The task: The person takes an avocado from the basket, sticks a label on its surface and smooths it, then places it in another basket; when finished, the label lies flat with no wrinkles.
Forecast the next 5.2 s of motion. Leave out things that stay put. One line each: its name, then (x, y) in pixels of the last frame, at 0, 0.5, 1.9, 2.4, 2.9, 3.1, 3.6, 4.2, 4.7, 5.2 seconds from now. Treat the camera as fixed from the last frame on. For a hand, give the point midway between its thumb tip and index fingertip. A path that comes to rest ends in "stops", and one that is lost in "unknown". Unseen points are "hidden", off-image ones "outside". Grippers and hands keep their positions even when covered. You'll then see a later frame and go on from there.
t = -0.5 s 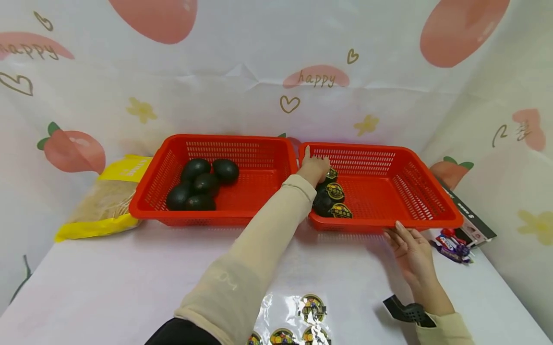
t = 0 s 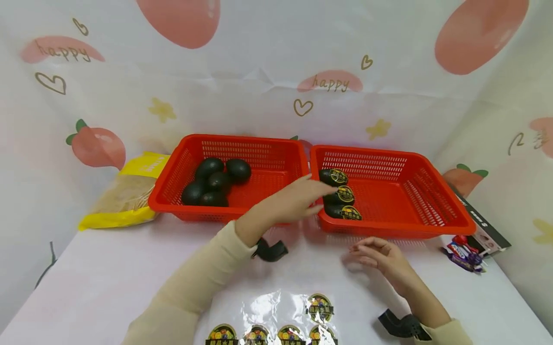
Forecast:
dark green avocado: (238, 171) (238, 171) (236, 171) (254, 166) (287, 243) (286, 249) (285, 243) stops
round black and gold label: (320, 308) (320, 308) (320, 308) (320, 308) (320, 308) (320, 308) (320, 308) (320, 308) (320, 308) (297, 295)
clear glossy label sheet: (273, 320) (273, 320) (273, 320) (273, 320) (273, 320) (273, 320) (269, 329) (250, 319) stops
left hand: (328, 200) (267, 232) (248, 212) (248, 210) (248, 211) (247, 214) (269, 325) (263, 327) (285, 320) (293, 306)
right hand: (356, 249) (309, 245) (234, 170) (252, 167) (286, 246) (285, 252) (299, 251) (297, 296) (292, 296) (291, 295)

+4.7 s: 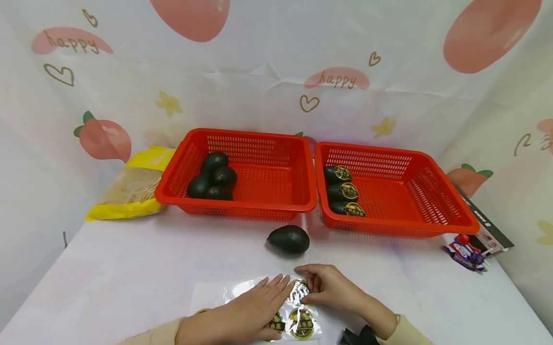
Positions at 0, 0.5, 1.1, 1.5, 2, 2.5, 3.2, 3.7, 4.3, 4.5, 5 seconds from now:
dark green avocado: (289, 240) (289, 240) (289, 240) (289, 240) (289, 240) (289, 241) (288, 244) (284, 251) (283, 248) (284, 248) (287, 250)
round black and gold label: (299, 290) (300, 290) (301, 295) (306, 257) (295, 239) (294, 238) (292, 244) (289, 246) (287, 242) (287, 243) (290, 247)
left hand: (287, 313) (296, 300) (294, 304) (290, 287) (286, 241) (283, 238) (288, 245) (286, 245) (283, 241) (284, 241) (291, 251)
right hand: (294, 290) (294, 290) (302, 287) (309, 254) (301, 240) (298, 240) (297, 241) (289, 243) (308, 239) (350, 237) (417, 226)

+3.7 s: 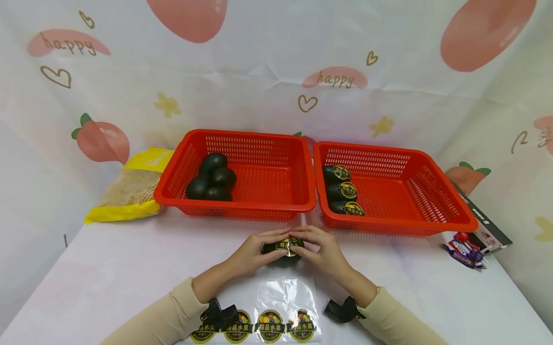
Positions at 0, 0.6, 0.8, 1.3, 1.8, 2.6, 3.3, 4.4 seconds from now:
dark green avocado: (283, 251) (283, 248) (284, 248) (286, 250) (334, 231) (384, 198) (381, 212) (381, 214)
round black and gold label: (289, 246) (287, 242) (287, 243) (290, 247) (340, 225) (391, 191) (387, 211) (387, 213)
left hand: (286, 245) (283, 241) (284, 241) (291, 250) (340, 236) (390, 198) (379, 212) (347, 235)
right hand: (289, 243) (308, 239) (349, 236) (417, 224) (416, 226) (415, 226) (414, 227) (360, 252)

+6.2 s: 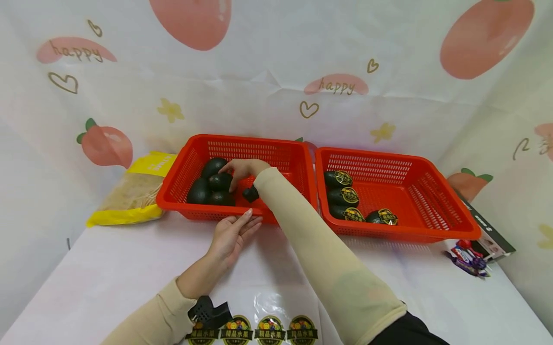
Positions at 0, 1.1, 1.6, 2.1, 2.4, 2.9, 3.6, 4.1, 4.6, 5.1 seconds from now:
dark green avocado: (221, 181) (287, 219) (292, 243) stops
round black and gold label: (302, 332) (302, 332) (302, 332) (302, 332) (302, 332) (302, 332) (303, 298) (302, 258) (300, 240) (297, 239)
clear glossy label sheet: (256, 316) (256, 316) (256, 316) (256, 316) (256, 317) (251, 303) (251, 305) stops
left hand: (248, 213) (250, 211) (248, 212) (273, 253) (295, 330) (288, 309) (288, 317) (286, 259) (286, 239) (283, 239)
right hand: (219, 183) (283, 221) (288, 248) (293, 246) (303, 270) (293, 304) (304, 292) (303, 248) (305, 237) (302, 239)

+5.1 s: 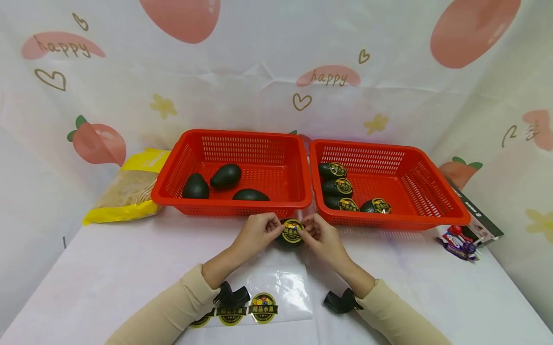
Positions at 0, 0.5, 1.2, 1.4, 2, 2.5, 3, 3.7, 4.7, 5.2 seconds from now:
dark green avocado: (289, 236) (285, 239) (291, 255) (290, 255) (287, 254) (290, 251) (296, 249) (378, 173) (370, 191) (370, 191)
round black and gold label: (292, 231) (289, 239) (289, 259) (291, 259) (289, 249) (295, 247) (301, 244) (383, 166) (375, 185) (375, 186)
left hand: (279, 231) (278, 245) (281, 251) (289, 251) (290, 248) (290, 250) (298, 252) (378, 175) (368, 190) (373, 177)
right hand: (298, 231) (292, 241) (287, 247) (287, 241) (292, 248) (333, 236) (412, 219) (412, 221) (413, 221) (404, 224)

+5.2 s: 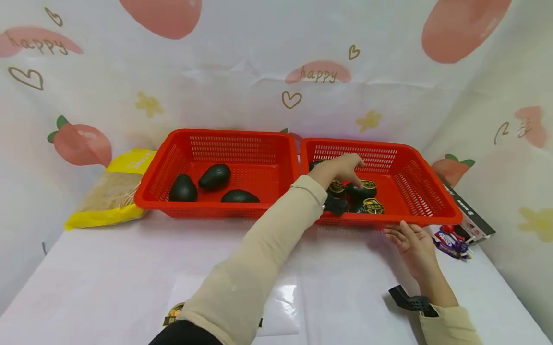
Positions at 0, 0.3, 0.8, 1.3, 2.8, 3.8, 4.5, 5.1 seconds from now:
dark green avocado: (239, 197) (239, 197) (239, 197) (239, 197) (252, 212) (264, 249) (258, 260) (258, 260)
clear glossy label sheet: (235, 305) (235, 305) (235, 305) (235, 305) (235, 305) hidden (256, 303) (256, 303)
left hand: (365, 177) (357, 195) (269, 232) (230, 211) (229, 211) unknown
right hand: (395, 225) (354, 241) (321, 250) (265, 187) (246, 213) (263, 248) (271, 313) (271, 318)

